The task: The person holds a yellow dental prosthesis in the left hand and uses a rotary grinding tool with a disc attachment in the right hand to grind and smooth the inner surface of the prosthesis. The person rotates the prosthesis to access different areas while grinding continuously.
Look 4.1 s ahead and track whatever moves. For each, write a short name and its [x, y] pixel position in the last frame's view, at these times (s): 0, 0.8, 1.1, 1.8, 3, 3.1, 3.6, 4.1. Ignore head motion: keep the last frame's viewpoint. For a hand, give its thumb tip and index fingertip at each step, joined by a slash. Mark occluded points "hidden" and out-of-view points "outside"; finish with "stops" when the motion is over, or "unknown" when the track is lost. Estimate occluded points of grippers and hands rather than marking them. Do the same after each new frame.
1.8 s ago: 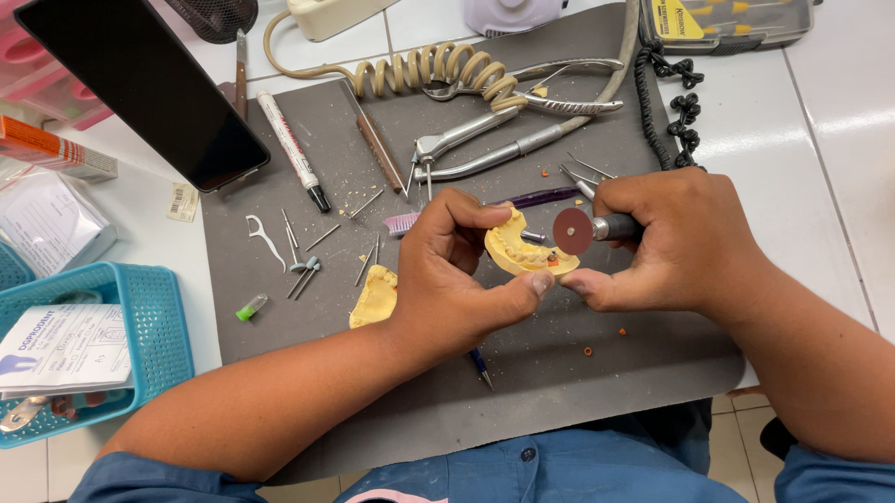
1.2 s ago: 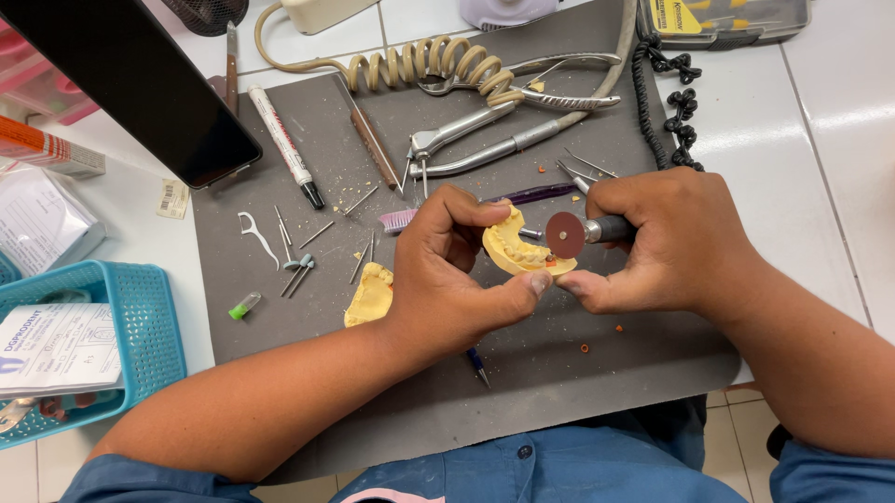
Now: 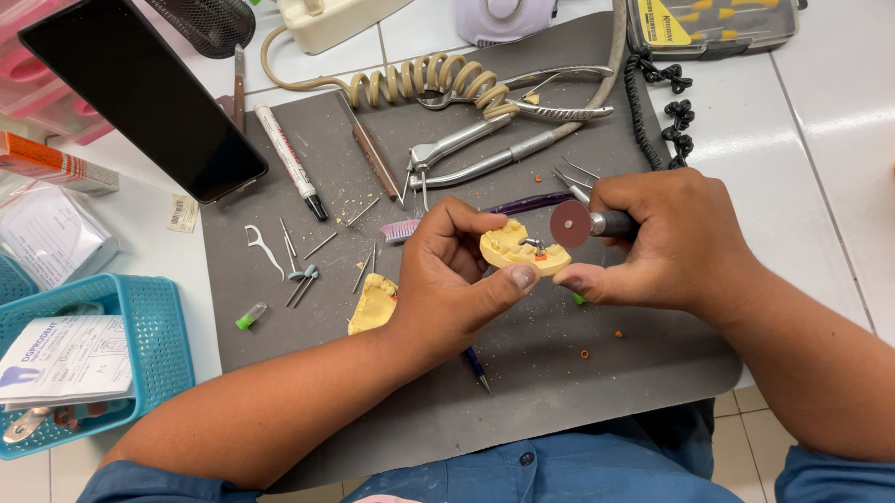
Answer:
rotary grinding handpiece with red disc: [610, 224] [601, 240] stops
left hand: [521, 271]/[499, 229] [532, 288]/[497, 230] [530, 291]/[496, 233] [532, 290]/[498, 232] [539, 291]/[503, 235] stops

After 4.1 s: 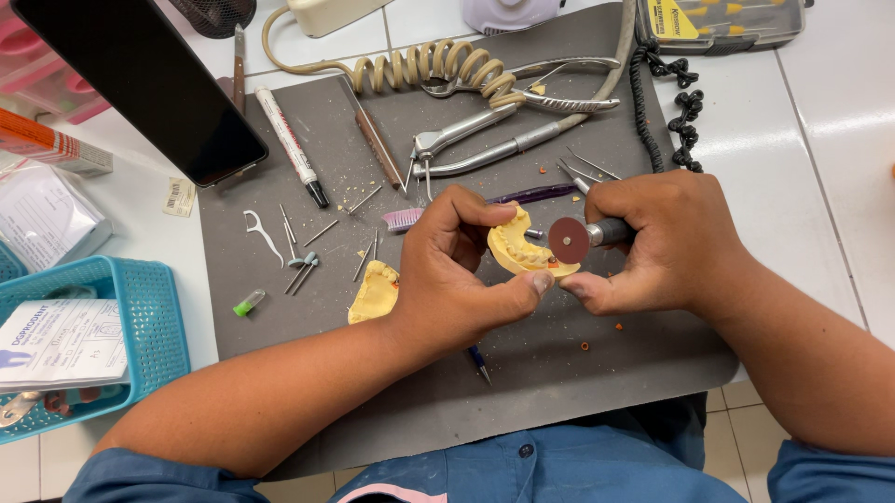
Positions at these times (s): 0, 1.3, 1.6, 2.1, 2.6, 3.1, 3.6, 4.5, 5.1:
yellow dental arch model: [519, 250] [519, 249] [520, 250] [521, 251] [520, 250] [523, 250] [531, 246] [512, 227] [522, 183]
rotary grinding handpiece with red disc: [606, 232] [610, 230] [610, 231] [608, 232] [607, 233] [612, 232] [621, 227] [618, 214] [622, 208]
left hand: [540, 278]/[506, 225] [542, 277]/[506, 222] [541, 279]/[505, 224] [542, 277]/[508, 224] [541, 279]/[507, 226] [543, 279]/[509, 224] [552, 277]/[516, 222] [533, 259]/[500, 195] [533, 221]/[501, 145]
right hand: [564, 289]/[614, 239] [570, 280]/[616, 237] [565, 286]/[617, 238] [566, 290]/[619, 240] [564, 287]/[615, 240] [575, 283]/[617, 235] [577, 283]/[618, 232] [561, 271]/[607, 218] [544, 215]/[563, 173]

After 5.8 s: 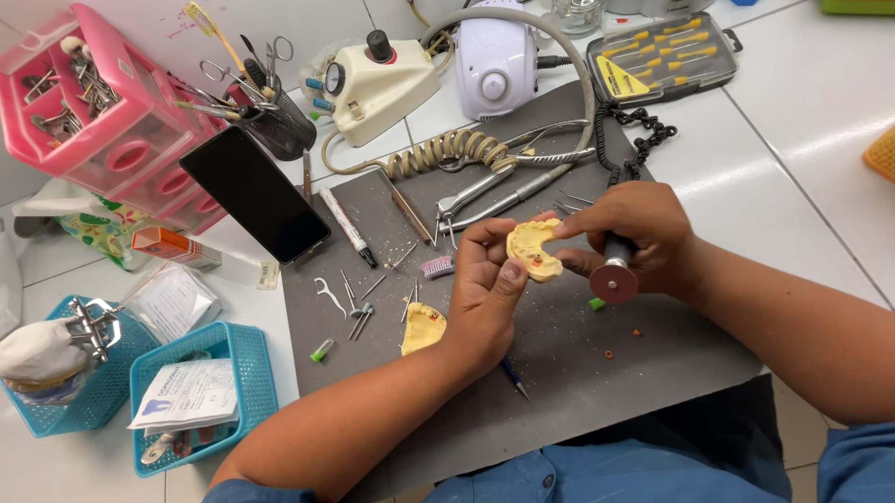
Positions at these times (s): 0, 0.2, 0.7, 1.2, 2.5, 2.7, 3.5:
rotary grinding handpiece with red disc: [617, 254] [626, 258] [626, 284] [624, 276] [628, 274] [637, 255] [605, 253]
left hand: [517, 264]/[516, 225] [519, 266]/[527, 227] [520, 283]/[536, 225] [539, 282]/[516, 211] [542, 286]/[509, 231] [536, 287]/[514, 220] [540, 300]/[533, 225]
right hand: [560, 261]/[564, 231] [560, 259]/[574, 236] [559, 266]/[573, 252] [561, 286]/[566, 251] [563, 280]/[560, 230] [576, 271]/[591, 234] [556, 311]/[609, 252]

